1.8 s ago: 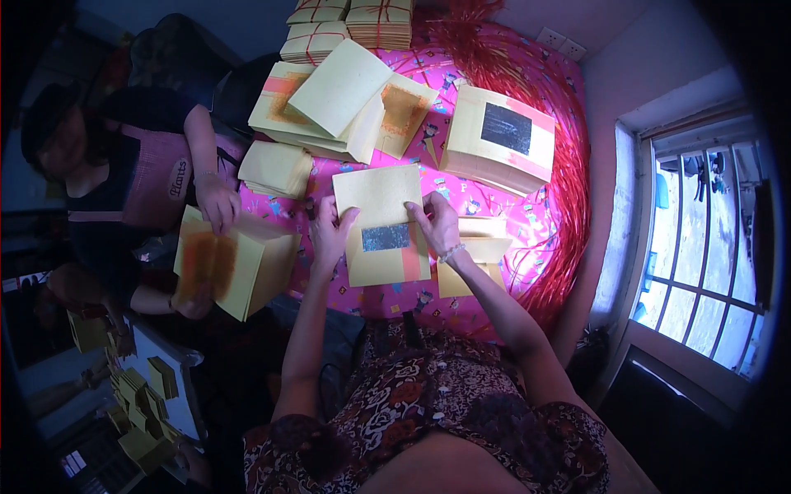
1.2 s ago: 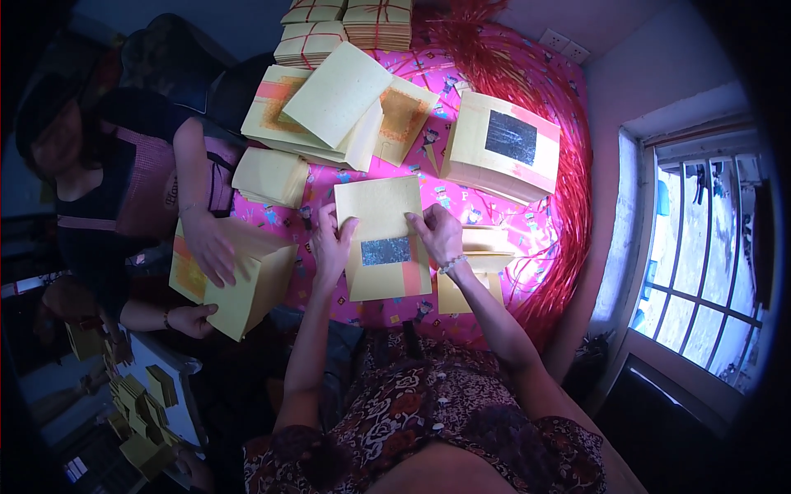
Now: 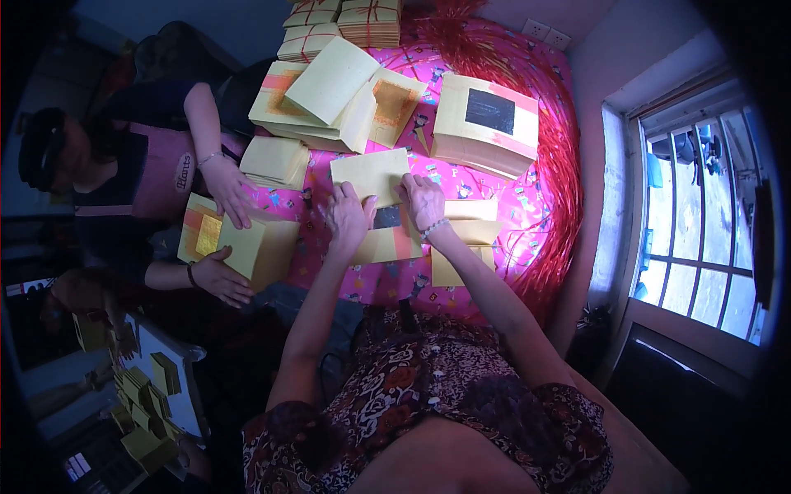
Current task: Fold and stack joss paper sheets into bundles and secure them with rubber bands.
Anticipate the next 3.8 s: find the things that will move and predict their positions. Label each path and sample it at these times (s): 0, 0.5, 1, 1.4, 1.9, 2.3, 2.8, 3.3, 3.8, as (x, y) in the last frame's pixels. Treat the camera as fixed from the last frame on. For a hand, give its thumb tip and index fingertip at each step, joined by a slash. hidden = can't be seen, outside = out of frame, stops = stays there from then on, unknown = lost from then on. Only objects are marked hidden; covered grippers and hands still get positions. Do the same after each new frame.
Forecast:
yellow joss paper sheets with silver foil: (371, 177) (369, 176) (372, 177) (372, 180) (376, 177) (444, 185) (533, 224) (513, 229) (469, 219)
folded yellow joss paper bundle: (470, 237) (470, 237) (470, 237) (470, 237) (470, 237) (470, 237) (451, 236) (448, 216) hidden
left hand: (374, 197)/(349, 192) (370, 205)/(346, 194) (356, 202)/(347, 194) (348, 203)/(342, 200) (339, 189)/(328, 186) (395, 191)/(383, 178) (434, 275)/(426, 267) (438, 223)/(438, 222) (429, 219)/(426, 213)
right hand: (398, 190)/(407, 187) (392, 206)/(399, 203) (392, 204)/(400, 199) (390, 205)/(396, 189) (392, 198)/(393, 192) (461, 187)/(474, 165) (545, 240)/(552, 230) (527, 238)/(530, 227) (480, 221)/(484, 215)

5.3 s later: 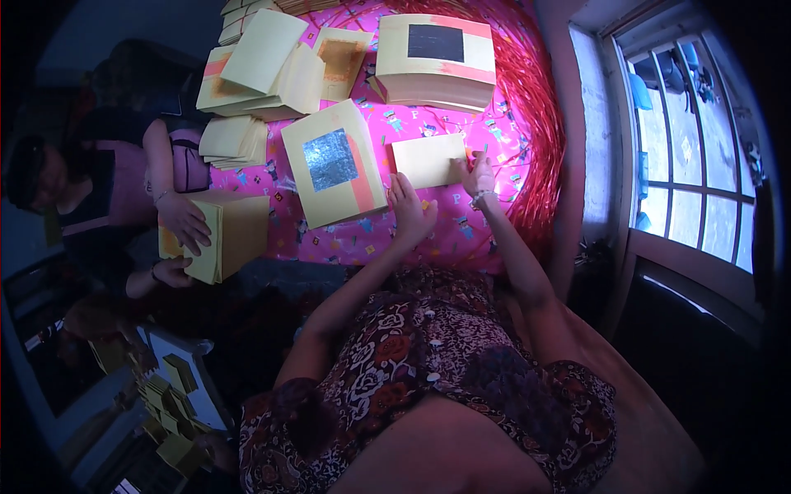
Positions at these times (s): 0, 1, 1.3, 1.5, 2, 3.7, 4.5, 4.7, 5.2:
yellow joss paper sheets with silver foil: (332, 162) (329, 160) (329, 161) (328, 160) (324, 149) (314, 131) stops
left hand: (430, 200)/(396, 173) (356, 215)/(348, 193) (357, 216)/(349, 192) (353, 211)/(346, 193) (334, 194)/(330, 182) (305, 156)/(292, 152) (337, 154)/(318, 151) (335, 155)/(316, 151) (330, 164)/(308, 148)
right hand: (457, 160)/(476, 152) (383, 203)/(385, 195) (381, 200)/(385, 194) (379, 197)/(384, 191) (373, 167)/(370, 150) (364, 135)/(378, 136) (351, 139)/(360, 133) (348, 158)/(354, 151) (347, 157)/(357, 150)

